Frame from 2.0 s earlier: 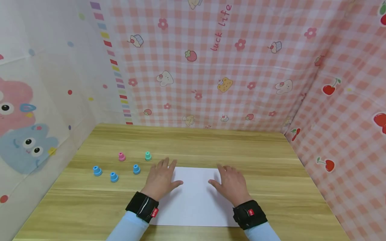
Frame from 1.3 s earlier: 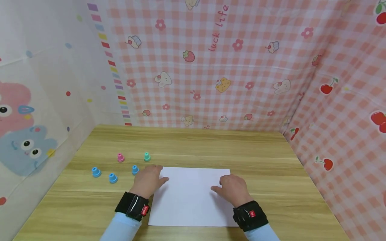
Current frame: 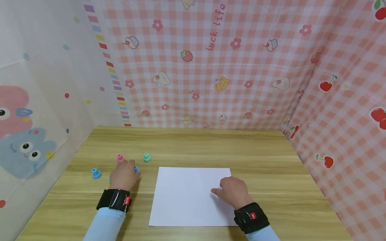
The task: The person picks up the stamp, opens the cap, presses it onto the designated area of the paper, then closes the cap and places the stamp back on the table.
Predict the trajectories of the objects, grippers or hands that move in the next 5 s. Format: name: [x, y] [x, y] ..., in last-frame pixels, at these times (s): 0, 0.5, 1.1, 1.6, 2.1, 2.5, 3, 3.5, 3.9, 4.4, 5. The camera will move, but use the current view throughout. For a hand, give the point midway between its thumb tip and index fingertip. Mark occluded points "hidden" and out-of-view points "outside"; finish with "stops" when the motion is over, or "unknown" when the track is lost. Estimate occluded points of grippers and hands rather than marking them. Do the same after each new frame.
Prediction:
blue stamp: [136, 169] hidden hidden [157, 166] [174, 166] [188, 170] [193, 171] [193, 171] [192, 172] [189, 170] [182, 166]
blue stamp cap: hidden hidden hidden hidden [177, 168] [190, 172] [197, 173] [197, 173] [196, 174] [200, 175] [203, 174]
left hand: [139, 168] [138, 167] [142, 167] [158, 164] [175, 164] [188, 168] [194, 170] [195, 169] [194, 170] [190, 167] [184, 166]
right hand: [215, 188] [215, 188] [213, 188] [206, 185] [199, 179] [192, 173] [192, 175] [192, 173] [192, 176] [196, 177] [199, 176]

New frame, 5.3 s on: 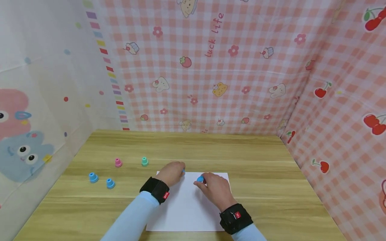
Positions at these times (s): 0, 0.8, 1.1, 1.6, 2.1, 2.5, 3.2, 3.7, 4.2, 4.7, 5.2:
blue stamp: [184, 171] [188, 173] hidden hidden hidden hidden [187, 165] [196, 172] [199, 175] stops
left hand: [183, 170] [186, 172] [187, 172] [187, 171] [187, 172] [187, 171] [190, 165] [198, 170] [200, 173] stops

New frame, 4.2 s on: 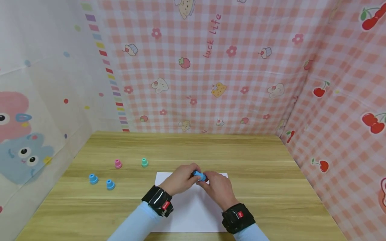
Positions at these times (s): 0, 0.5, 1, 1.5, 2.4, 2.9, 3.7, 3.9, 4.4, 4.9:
blue stamp: [198, 175] [198, 176] [197, 175] [198, 173] [192, 165] [190, 164] [188, 165] stops
blue stamp cap: [203, 177] [202, 179] [202, 177] [202, 176] [193, 167] hidden hidden hidden [187, 168] [187, 168]
left hand: [200, 173] [200, 175] [201, 175] [200, 172] [194, 163] [190, 163] [187, 163] [188, 162] [186, 159] [174, 157]
right hand: [198, 178] [198, 180] [198, 178] [197, 176] [205, 179] [208, 182] [205, 180] stops

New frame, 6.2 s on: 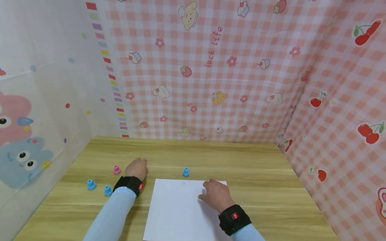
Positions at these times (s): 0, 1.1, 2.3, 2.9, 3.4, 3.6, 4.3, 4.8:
mint green stamp cap: hidden hidden [190, 183] [196, 187] [196, 186] [196, 186] [198, 187] [200, 186]
left hand: [147, 166] [161, 167] [189, 178] [194, 182] [195, 182] [194, 181] [192, 181] [186, 178]
right hand: [201, 189] [200, 189] [195, 186] [192, 186] [191, 186] [191, 186] [194, 188] [198, 188]

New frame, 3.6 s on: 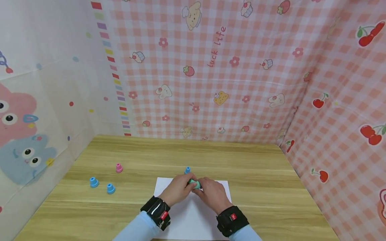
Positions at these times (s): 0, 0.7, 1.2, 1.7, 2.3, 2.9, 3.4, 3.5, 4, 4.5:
mint green stamp: [194, 182] [193, 181] [185, 179] [180, 175] [179, 176] [180, 179] [181, 180] hidden hidden hidden
mint green stamp cap: [198, 185] [200, 186] [202, 186] [203, 185] stops
left hand: [196, 181] [194, 180] [188, 177] [182, 173] [180, 175] [181, 177] stops
right hand: [193, 185] [196, 187] [200, 187] stops

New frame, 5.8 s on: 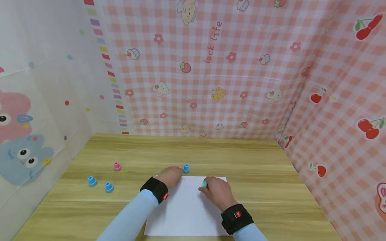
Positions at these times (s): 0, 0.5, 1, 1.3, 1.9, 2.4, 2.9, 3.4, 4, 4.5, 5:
mint green stamp: hidden [179, 174] [185, 176] [190, 177] [197, 180] [198, 181] [198, 179] [198, 179] [189, 173] [179, 168] [178, 168]
mint green stamp cap: [204, 184] [206, 184] [206, 184] [204, 183] [203, 183] [202, 183] [202, 182] [202, 182] [192, 175] [181, 170] [179, 170]
left hand: [180, 175] [181, 172] [187, 174] [192, 176] [198, 178] [200, 179] [200, 179] [200, 178] [191, 171] [182, 166] [180, 167]

